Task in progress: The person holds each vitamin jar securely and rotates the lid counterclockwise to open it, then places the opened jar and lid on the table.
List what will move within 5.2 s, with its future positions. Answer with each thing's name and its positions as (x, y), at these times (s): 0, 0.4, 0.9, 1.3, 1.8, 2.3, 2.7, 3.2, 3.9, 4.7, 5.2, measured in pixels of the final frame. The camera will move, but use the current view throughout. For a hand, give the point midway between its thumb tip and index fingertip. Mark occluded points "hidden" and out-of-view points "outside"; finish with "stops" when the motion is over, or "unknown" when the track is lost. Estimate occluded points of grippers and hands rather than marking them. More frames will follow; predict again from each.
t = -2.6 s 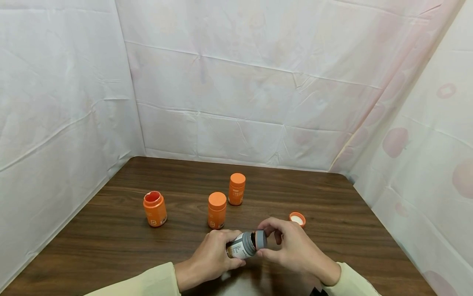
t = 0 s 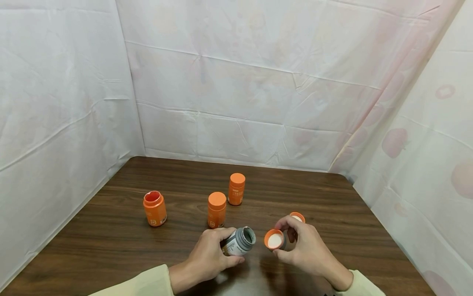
grey vitamin jar: (239, 242) (231, 239) (224, 236) (216, 233) (206, 229) (196, 226) (191, 224) (185, 223) (172, 224) (157, 228) (155, 229)
grey lid with orange rim: (274, 240) (282, 234) (291, 226) (299, 221) (307, 217) (315, 214) (317, 217) (316, 221) stops
left hand: (243, 251) (235, 248) (228, 242) (220, 238) (210, 235) (200, 231) (194, 229) (189, 229) (175, 227) (156, 228) (155, 226)
right hand: (275, 245) (283, 239) (291, 230) (299, 224) (308, 219) (315, 217) (318, 220) (319, 225) (320, 218) (310, 219) (307, 220)

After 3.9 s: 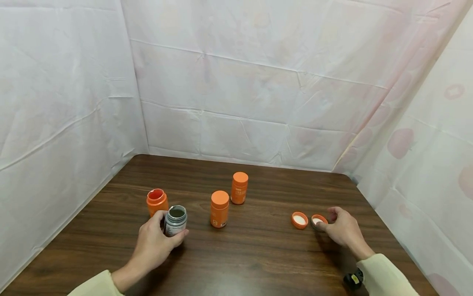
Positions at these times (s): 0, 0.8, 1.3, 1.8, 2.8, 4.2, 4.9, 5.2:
grey vitamin jar: (175, 223) (160, 226) stops
left hand: (178, 225) (159, 226) (158, 224) (158, 210) (202, 207) (217, 209) (220, 209) (222, 210)
right hand: (323, 219) (313, 219) (310, 220) (306, 219) (295, 227) (281, 238) stops

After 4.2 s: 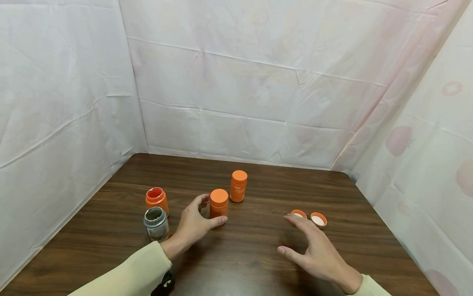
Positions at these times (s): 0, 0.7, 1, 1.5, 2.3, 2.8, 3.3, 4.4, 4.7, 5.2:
orange vitamin jar: (219, 210) (219, 211) (218, 211) (219, 210) (223, 215) (225, 220) (229, 227) (239, 240) (243, 244) (244, 246)
orange jar lid: (219, 197) (219, 196) (219, 197) (219, 196) (225, 202) (230, 208) (236, 216) (251, 233) (256, 238) (258, 241)
left hand: (216, 207) (219, 208) (221, 208) (222, 208) (226, 213) (229, 219) (233, 228) (245, 246) (249, 250) (251, 255)
right hand: (281, 235) (278, 237) (277, 237) (276, 239) (273, 239) (272, 241) (270, 242) (265, 243) (264, 243) (259, 242)

